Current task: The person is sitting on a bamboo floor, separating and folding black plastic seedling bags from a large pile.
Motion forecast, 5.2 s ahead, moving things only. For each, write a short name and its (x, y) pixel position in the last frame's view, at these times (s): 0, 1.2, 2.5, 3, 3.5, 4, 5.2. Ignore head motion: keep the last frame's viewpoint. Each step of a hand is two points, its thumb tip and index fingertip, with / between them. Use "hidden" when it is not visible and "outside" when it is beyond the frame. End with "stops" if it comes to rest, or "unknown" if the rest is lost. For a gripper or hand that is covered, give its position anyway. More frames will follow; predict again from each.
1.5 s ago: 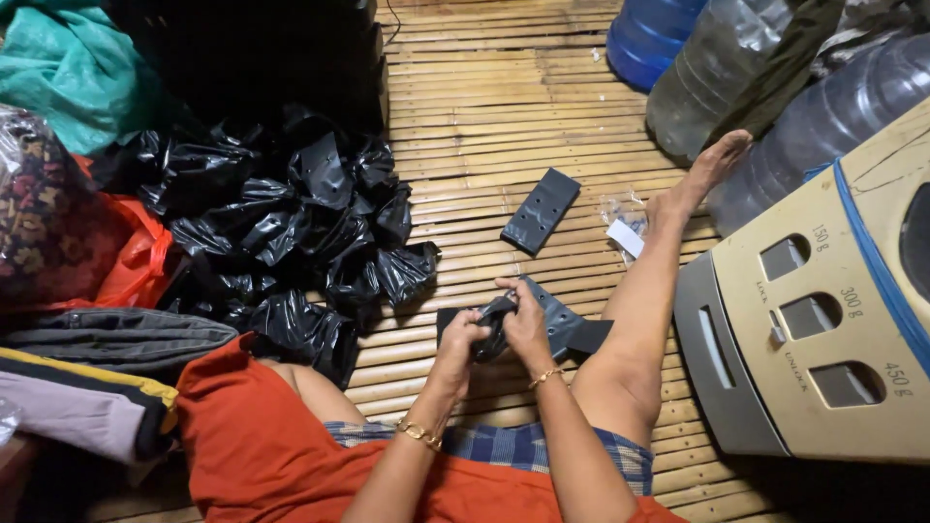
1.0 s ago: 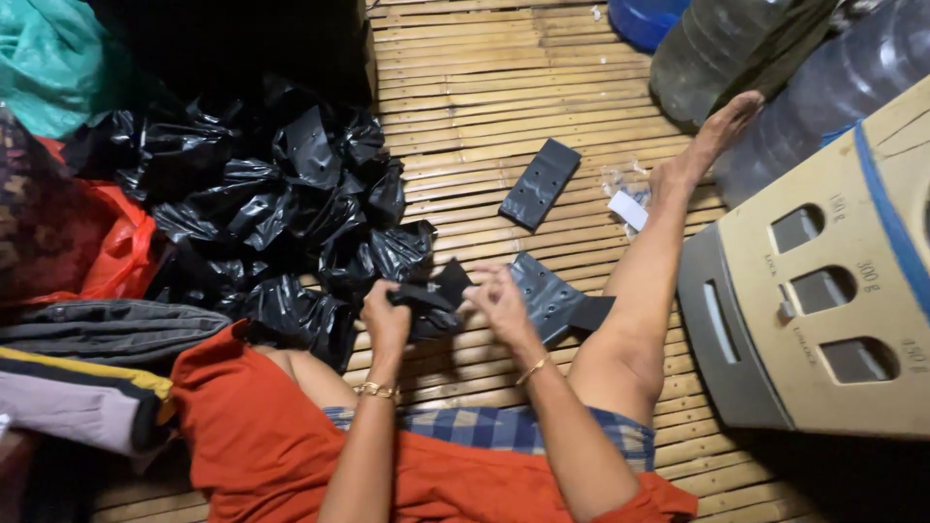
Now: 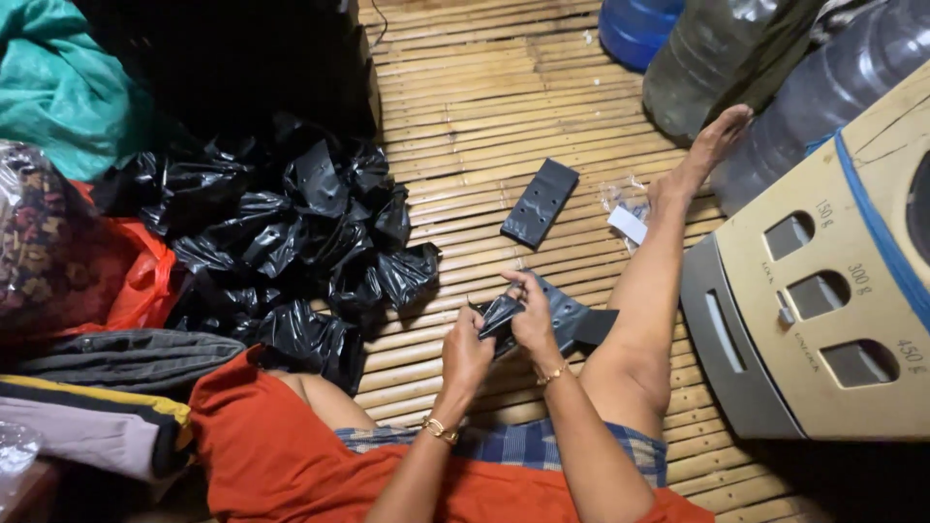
black plastic seedling bag: (498, 318) (457, 319) hidden hidden hidden hidden hidden
black plastic seedling bag: (564, 314) (564, 314) (480, 338) (472, 297) (477, 302) (492, 335) (505, 342)
left hand: (487, 340)/(481, 329) (441, 333)/(442, 319) (474, 321)/(468, 321) (411, 286)/(409, 286) (423, 294)/(398, 290) (480, 311)/(475, 314) (496, 312)/(496, 319)
right hand: (504, 298)/(504, 272) (470, 348)/(455, 296) (492, 336)/(484, 337) (544, 281)/(536, 285) (528, 284)/(528, 291) (492, 302)/(501, 312) (502, 302)/(510, 321)

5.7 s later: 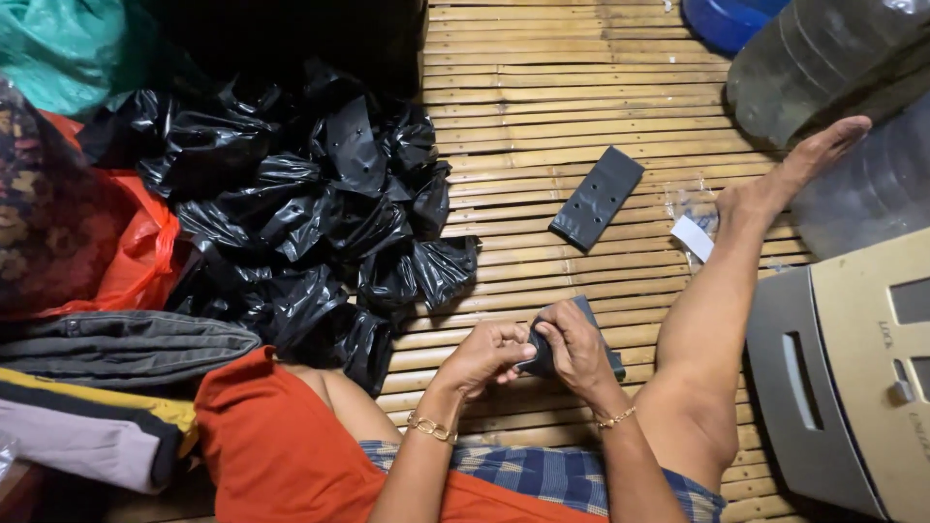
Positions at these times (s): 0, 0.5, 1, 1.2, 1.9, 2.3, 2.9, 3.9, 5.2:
black plastic seedling bag: (539, 350) (527, 345) (518, 315) (530, 326) (529, 337) (535, 339) (546, 357) (542, 325) (509, 326)
left hand: (534, 350)/(527, 347) (535, 347)/(523, 339) (522, 344)/(514, 351) (537, 360)/(521, 356) (541, 350)/(520, 366) (553, 370)/(525, 371) (556, 330)/(543, 355) (538, 310)/(521, 308) (468, 298)/(471, 277)
right hand: (538, 321)/(534, 327) (533, 318)/(528, 303) (521, 335)/(526, 299) (531, 331)/(528, 301) (535, 351)/(534, 303) (544, 348)/(546, 305) (558, 338)/(558, 302) (550, 330)/(548, 309) (526, 336)/(528, 295)

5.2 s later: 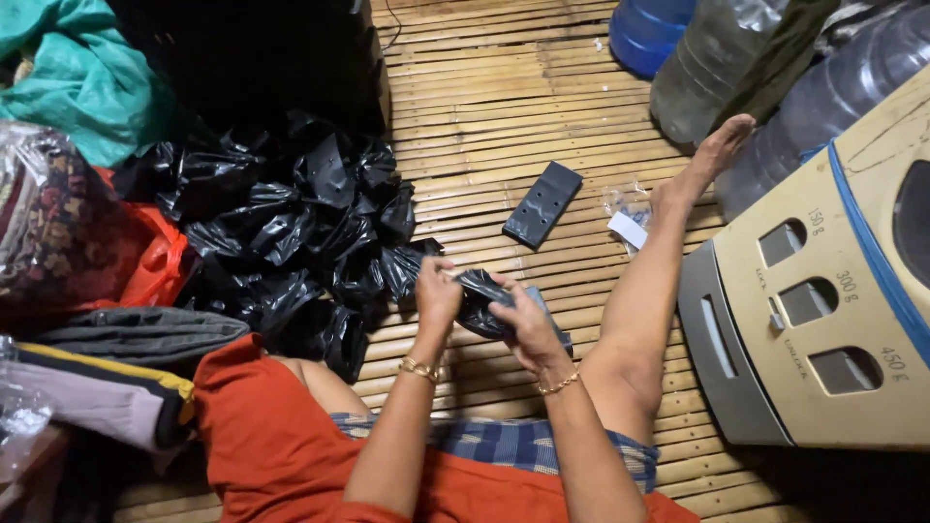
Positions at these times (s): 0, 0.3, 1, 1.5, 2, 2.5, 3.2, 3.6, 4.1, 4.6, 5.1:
black plastic seedling bag: (482, 304) (541, 301) hidden hidden hidden hidden hidden hidden hidden hidden hidden
black plastic seedling bag: hidden hidden (526, 315) (517, 323) (510, 303) (499, 309) (500, 315) (497, 304) (510, 287) (495, 287) (503, 287)
left hand: (449, 286)/(450, 268) (525, 333)/(526, 316) (356, 269)/(319, 229) (499, 318)/(506, 309) (474, 262)/(499, 279) (479, 290)/(474, 294) (509, 298)/(498, 307) (499, 295)/(491, 299) (509, 285)/(511, 294) (496, 290)/(502, 296) (501, 297)/(509, 286)
right hand: (492, 305)/(494, 272) (552, 275)/(555, 255) (531, 324)/(538, 306) (515, 308)/(520, 274) (536, 300)/(537, 261) (517, 295)/(524, 280) (501, 316)/(505, 296) (507, 308)/(497, 300) (510, 297)/(508, 299) (503, 298)/(506, 298) (505, 304)/(508, 286)

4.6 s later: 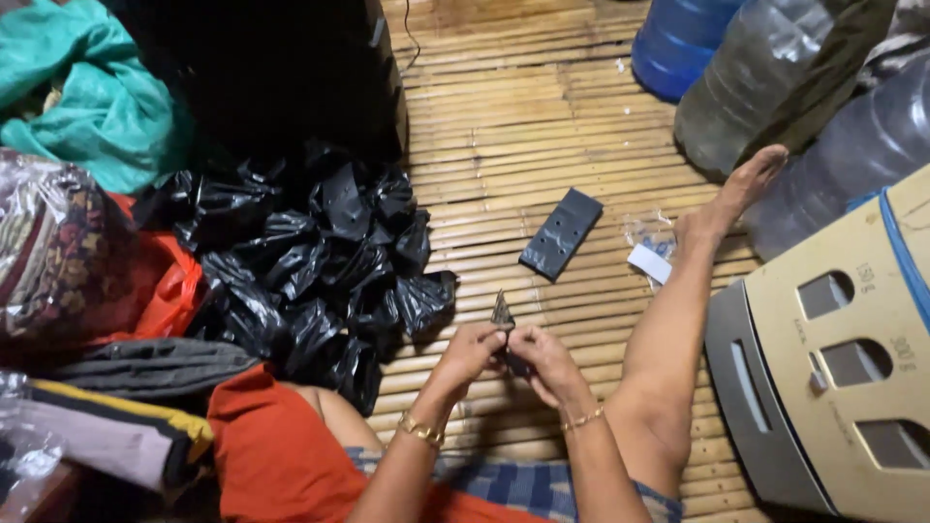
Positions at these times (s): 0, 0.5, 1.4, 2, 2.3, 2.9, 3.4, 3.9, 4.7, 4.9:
black plastic seedling bag: (506, 334) (513, 334) (460, 311) (507, 358) (503, 391) (517, 339) (521, 334) (513, 313) (519, 347) (514, 332)
black plastic seedling bag: hidden hidden (633, 334) (576, 325) stops
left hand: (507, 333)/(513, 337) (512, 342)/(520, 329) (433, 294)/(432, 295) (496, 313)/(490, 328) (490, 320)/(501, 345) (464, 284)/(474, 307) (512, 332)/(509, 329) (504, 332)/(508, 330) (496, 341)/(496, 331) (482, 326)/(491, 325)
right hand: (514, 343)/(517, 342) (516, 347)/(519, 327) (633, 342)/(635, 332) (515, 332)/(517, 354) (502, 328)/(511, 354) (537, 300)/(530, 316) (531, 296)/(528, 311) (506, 323)/(509, 332) (539, 317)/(529, 320) (539, 316)/(535, 316)

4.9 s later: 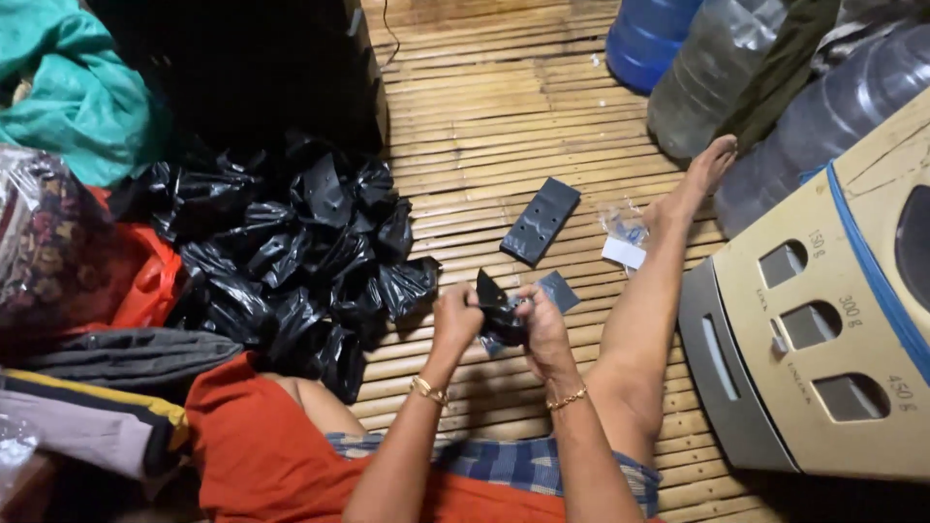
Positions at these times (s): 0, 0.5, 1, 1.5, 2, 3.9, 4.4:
black plastic seedling bag: (498, 312) (530, 327) (452, 307) (536, 310) hidden hidden hidden
black plastic seedling bag: (549, 296) (549, 296) (549, 296) (549, 296) (523, 297) (514, 276) (506, 341)
left hand: (468, 308)/(476, 307) (516, 366)/(518, 329) (430, 289)/(423, 283) (520, 350)/(523, 327) (333, 268)/(304, 238) (524, 479)/(527, 475) (498, 337)/(491, 331)
right hand: (522, 295)/(519, 296) (533, 308)/(549, 283) (474, 325)/(474, 281) (554, 281)/(562, 262) (520, 314)/(538, 287) (543, 292)/(572, 253) (507, 313)/(508, 276)

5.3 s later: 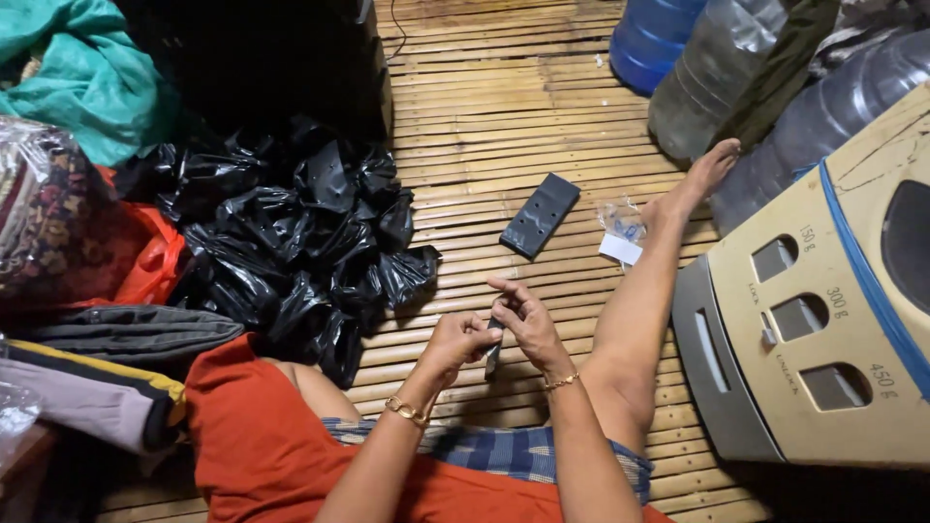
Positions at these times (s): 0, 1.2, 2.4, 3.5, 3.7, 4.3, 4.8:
black plastic seedling bag: (494, 341) (482, 324) (473, 303) (455, 293) (480, 302) (467, 313) (505, 309)
left hand: (501, 335)/(491, 334) (497, 340)/(479, 342) (480, 311)/(466, 322) (458, 309)/(456, 299) (470, 310)/(471, 302) (442, 311)/(447, 295) (488, 330)/(483, 315)
right hand: (494, 308)/(492, 277) (489, 310)/(491, 280) (475, 307)/(482, 273) (478, 299)/(489, 272) (490, 300)/(486, 296) (485, 326)/(488, 291) (512, 298)/(533, 270)

